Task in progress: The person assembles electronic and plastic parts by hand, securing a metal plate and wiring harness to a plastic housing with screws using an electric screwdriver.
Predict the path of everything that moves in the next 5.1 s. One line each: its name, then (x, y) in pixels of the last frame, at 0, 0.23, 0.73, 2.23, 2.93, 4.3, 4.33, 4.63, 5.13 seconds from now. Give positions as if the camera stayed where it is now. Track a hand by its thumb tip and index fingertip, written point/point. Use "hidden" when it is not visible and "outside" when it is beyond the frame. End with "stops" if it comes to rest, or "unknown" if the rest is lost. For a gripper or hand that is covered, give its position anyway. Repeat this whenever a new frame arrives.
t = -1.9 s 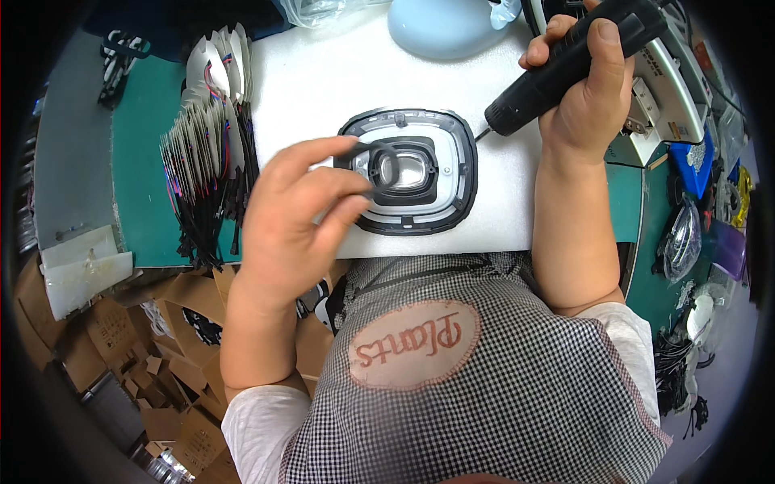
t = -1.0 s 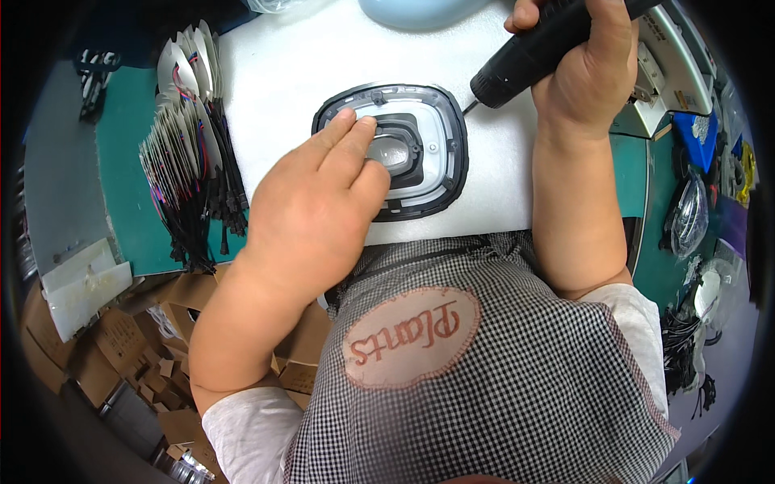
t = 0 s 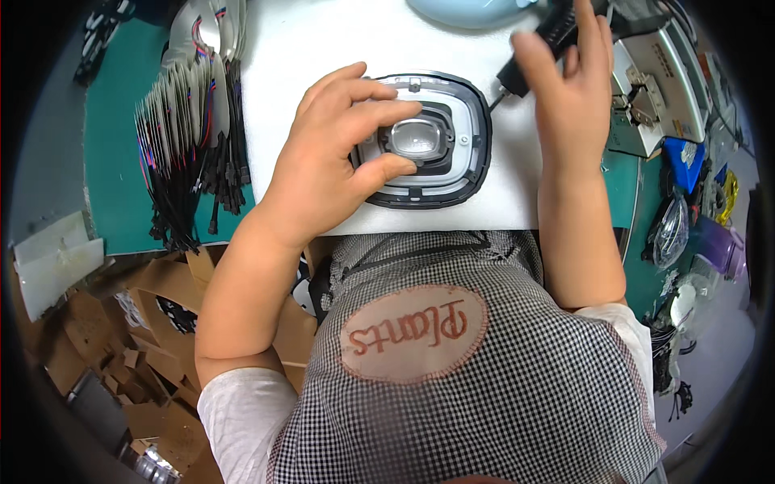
black electric screwdriver: (559, 34) (559, 42) (559, 42) (616, 65) hidden (739, 185) (739, 186) (732, 166) (692, 164)
metal plate with wiring harness: hidden hidden hidden (157, 125) (150, 134) (65, 189) (66, 189) (77, 171) (365, 139)
left hand: (396, 160)/(404, 104) (406, 168)/(409, 111) (409, 161)/(411, 108) (169, 119)/(140, 137) (145, 132)/(138, 136) (70, 194)/(47, 185) (70, 194)/(47, 186) (120, 219)/(71, 148) (342, 197)/(359, 107)
right hand: (536, 32)/outside (432, 173)/(421, 110) (431, 165)/(425, 112) (596, 58)/(608, 36) unknown

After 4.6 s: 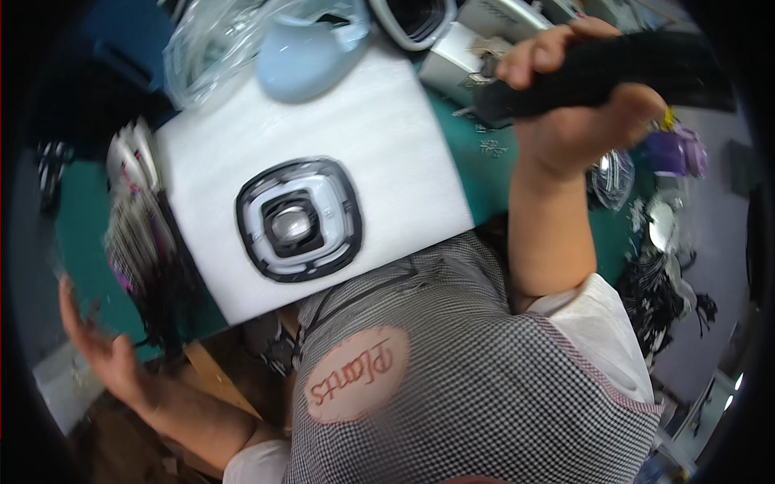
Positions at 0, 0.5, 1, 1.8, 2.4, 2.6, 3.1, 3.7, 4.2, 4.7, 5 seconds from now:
black electric screwdriver: (599, 75) (507, 119) (423, 155) (363, 195) (256, 259) (260, 246) (317, 185) (353, 4) (283, 146) (325, 154) (301, 168)
metal plate with wiring harness: (75, 302) (256, 232) (299, 224) (297, 221) (290, 228) (291, 229) (293, 226) (247, 198) (284, 223) (293, 226) (293, 224)
left hand: (115, 332)/(65, 286) (260, 279)/(240, 211) (306, 278)/(295, 204) (305, 275)/(302, 205) (310, 265)/(306, 205) (316, 262)/(308, 205) (313, 270)/(301, 216) (268, 236)/(239, 177) (300, 263)/(274, 212) (307, 269)/(283, 222) (310, 265)/(287, 219)
right hand: (670, 159)/(576, 28) (671, 211)/(473, 33) (617, 291)/(372, 99) (512, 361)/(315, 143) (398, 410)/(228, 206) (416, 401)/(234, 230) (494, 359)/(252, 155) unknown

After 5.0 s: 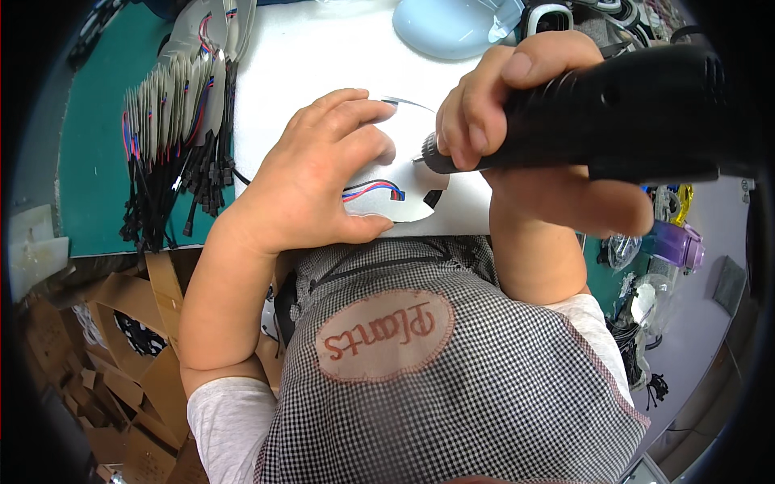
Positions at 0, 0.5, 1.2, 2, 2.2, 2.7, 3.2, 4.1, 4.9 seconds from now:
black electric screwdriver: (581, 119) (593, 121) (575, 179) (565, 168) (568, 165) (610, 171) (641, 205) (619, 170) (601, 173)
left hand: (374, 210)/(381, 153) (373, 213)/(382, 162) (366, 216)/(397, 163) (366, 218)/(400, 163) (365, 219)/(401, 165) (377, 227)/(404, 155) (447, 223)/(449, 203) (388, 229)/(392, 106) (378, 223)/(394, 103)
right hand: (649, 279)/(519, 65) (658, 244)/(553, 71) (657, 309)/(699, 144) (651, 289)/(676, 131) (655, 293)/(685, 125) (690, 299)/(711, 140) (716, 305)/(735, 166) (707, 302)/(730, 130) (660, 321)/(714, 133)

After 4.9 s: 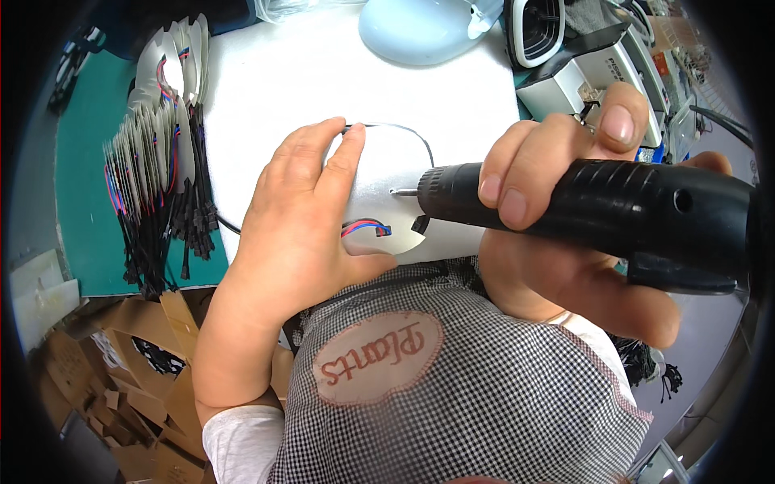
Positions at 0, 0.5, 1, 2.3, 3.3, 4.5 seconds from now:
black electric screwdriver: (587, 208) (559, 253) (702, 189) (590, 164) (533, 173) (550, 148)
left hand: (361, 251)/(358, 129) (371, 245)/(360, 133) (362, 248)/(353, 135) (334, 265)/(317, 120) (347, 256)/(336, 122) (348, 274)/(337, 129)

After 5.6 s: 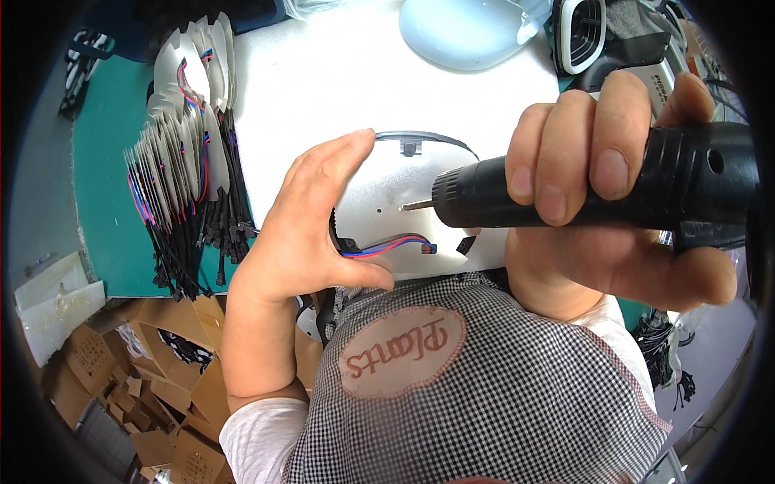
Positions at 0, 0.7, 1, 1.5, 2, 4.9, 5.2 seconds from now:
black electric screwdriver: (599, 184) (596, 186) (615, 194) (621, 182) (579, 33) (553, 46) (545, 45)
metal plate with wiring harness: (409, 206) (410, 206) (412, 214) (421, 220) (452, 217) (445, 214) (441, 215)
left hand: (387, 289)/(370, 134) (385, 287)/(371, 136) (388, 289)/(377, 142) (392, 308)/(368, 138) (418, 285)/(398, 157) (418, 279)/(406, 145) (413, 280)/(403, 144)
right hand: (711, 324)/(709, 96) (719, 323)/(720, 101) (719, 327)/(724, 106) unknown

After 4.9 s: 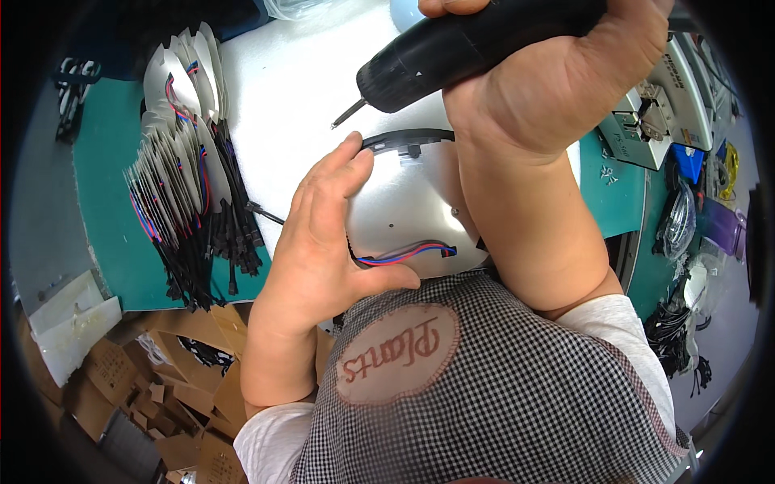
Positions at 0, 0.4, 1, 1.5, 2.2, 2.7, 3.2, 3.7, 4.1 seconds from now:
black electric screwdriver: (496, 31) (486, 32) (481, 38) (501, 43) (478, 45) (464, 50) (447, 59) (494, 20) (522, 10)
metal plate with wiring harness: (420, 214) (416, 215) (411, 213) (412, 215) (409, 215) (403, 217) (405, 217) (405, 223) (421, 232)
left hand: (403, 277)/(371, 152) (398, 278)/(369, 152) (398, 282)/(363, 147) (395, 277)/(362, 151) (393, 280)/(359, 148) (386, 285)/(351, 152) (383, 291)/(344, 153) (382, 299)/(344, 163) (431, 324)/(381, 180)

